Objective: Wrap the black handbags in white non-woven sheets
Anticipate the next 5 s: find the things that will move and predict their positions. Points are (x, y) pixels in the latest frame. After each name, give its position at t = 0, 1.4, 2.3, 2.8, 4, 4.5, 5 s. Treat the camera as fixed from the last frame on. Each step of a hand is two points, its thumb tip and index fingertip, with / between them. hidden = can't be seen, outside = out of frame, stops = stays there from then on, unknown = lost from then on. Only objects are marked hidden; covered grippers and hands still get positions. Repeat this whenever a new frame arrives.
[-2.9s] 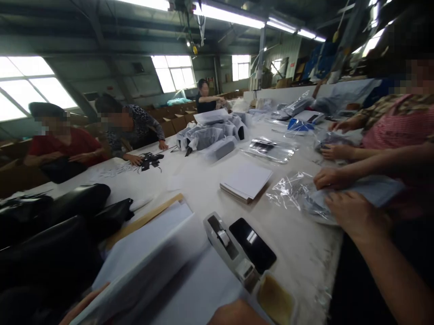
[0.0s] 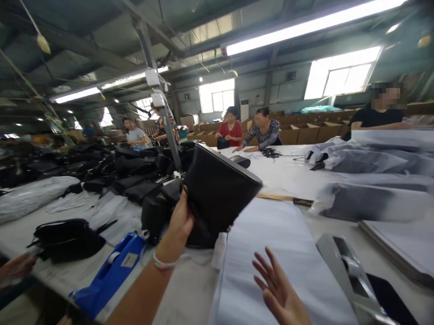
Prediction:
black leather handbag: (217, 194) (271, 268) (273, 261) stops
white non-woven sheet: (271, 262) (271, 262) (271, 262) (271, 262) (271, 262) (271, 262) (263, 227)
left hand: (188, 186)/(195, 184) (223, 273)/(233, 262) (271, 276)/(273, 250) (271, 273)/(277, 253) (275, 280)/(276, 255) unknown
right hand: (272, 285)/(268, 250) (293, 257)/(303, 244) outside (369, 301)/(365, 294) (273, 207)/(273, 203) (275, 205)/(277, 202) (276, 202)/(274, 203)

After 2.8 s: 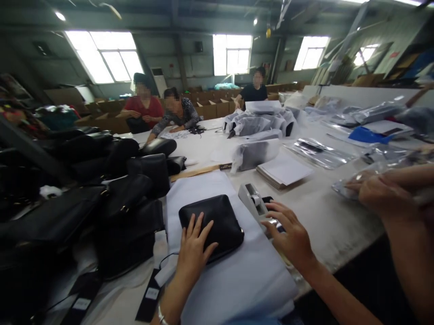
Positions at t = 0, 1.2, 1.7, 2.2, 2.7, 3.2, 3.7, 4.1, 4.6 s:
white non-woven sheet: (227, 266) (227, 266) (227, 266) (198, 197) (199, 196) (203, 198) (211, 216) (212, 222) (219, 264)
right hand: (265, 221)/(263, 217) (205, 180)/(205, 176) (207, 177)/(208, 174) (207, 174)/(206, 176) (209, 176)/(208, 176) (224, 199)/(213, 196) (234, 225)/(220, 226) (248, 258)/(236, 252) (249, 297)/(248, 297)

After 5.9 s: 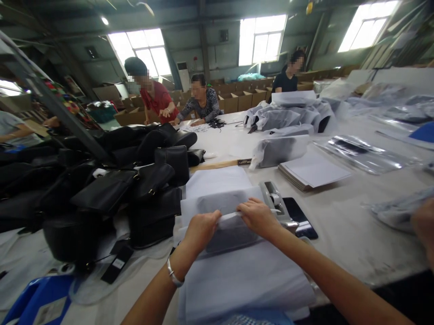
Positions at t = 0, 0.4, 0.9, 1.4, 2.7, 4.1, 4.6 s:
piece of clear tape: hidden hidden hidden (285, 212) (252, 209) (235, 199) (235, 199)
left hand: (214, 221)/(219, 219) (214, 208)/(217, 201) (224, 221)/(228, 210) stops
right hand: (243, 214)/(237, 213) (237, 203)/(237, 204) (270, 200)/(270, 194) (287, 213)/(285, 218) (256, 213)/(255, 215) (286, 215)/(285, 215) (294, 233)/(290, 237)

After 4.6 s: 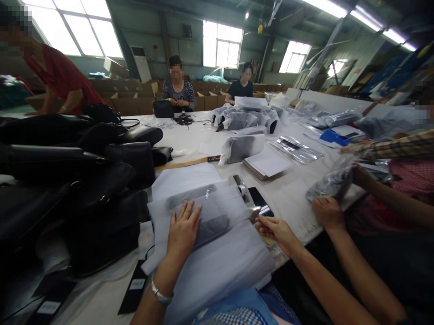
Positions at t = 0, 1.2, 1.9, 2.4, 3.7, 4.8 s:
black leather handbag: (197, 218) (197, 218) (197, 218) (197, 218) (183, 185) (322, 175)
white non-woven sheet: (197, 218) (197, 218) (197, 218) (197, 218) (186, 184) (324, 174)
piece of clear tape: (258, 213) (176, 204) (179, 201) hidden hidden hidden
left hand: (198, 217)/(202, 206) (176, 214)/(172, 197) (174, 214)/(175, 199) (200, 203)/(198, 190) (177, 187)/(167, 183) (302, 183)/(292, 171)
right hand: (259, 215)/(256, 220) (182, 209)/(187, 208) (185, 192)/(193, 186) (214, 228)/(219, 244) (205, 201)/(204, 194) (308, 193)/(310, 183)

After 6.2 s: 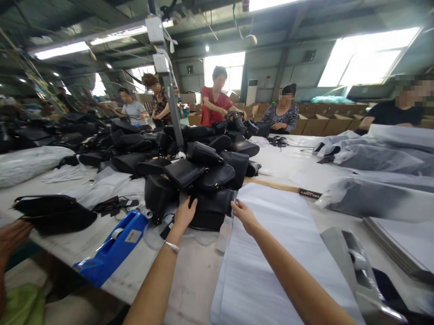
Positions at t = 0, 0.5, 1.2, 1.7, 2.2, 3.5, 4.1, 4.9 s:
black leather handbag: (210, 209) (211, 219) (218, 238) (219, 234) (261, 255) (280, 251) (280, 255) (280, 255)
left hand: (197, 199)/(192, 196) (174, 199)/(186, 198) (193, 234)/(188, 222) (190, 240)/(183, 226) (220, 250)/(227, 246) (263, 257)/(263, 236) (274, 273)/(282, 251) (268, 281)/(280, 252)
right hand: (231, 201)/(232, 197) (233, 206)/(221, 215) (253, 276)/(252, 255) (247, 241)/(239, 239) (302, 265)/(282, 252) (317, 281)/(328, 265) outside (280, 200)/(280, 193)

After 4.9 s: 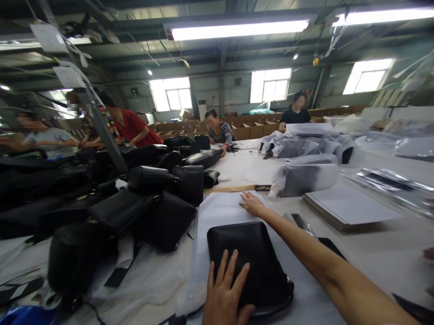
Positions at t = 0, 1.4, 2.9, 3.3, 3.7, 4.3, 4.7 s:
white non-woven sheet: (234, 221) (246, 233) (258, 310) (250, 268) (250, 266) (249, 259) (248, 260)
left hand: (246, 310)/(249, 265) (228, 248)/(233, 250) (258, 313)/(254, 278) (264, 319)/(254, 274) (238, 276)/(241, 272) (240, 255)/(236, 255) (228, 264)/(232, 251)
right hand: (241, 203)/(240, 196) (274, 257)/(264, 241) outside (276, 282)/(275, 283) (268, 302)/(261, 258) (265, 260)/(264, 257) (265, 259)/(265, 255)

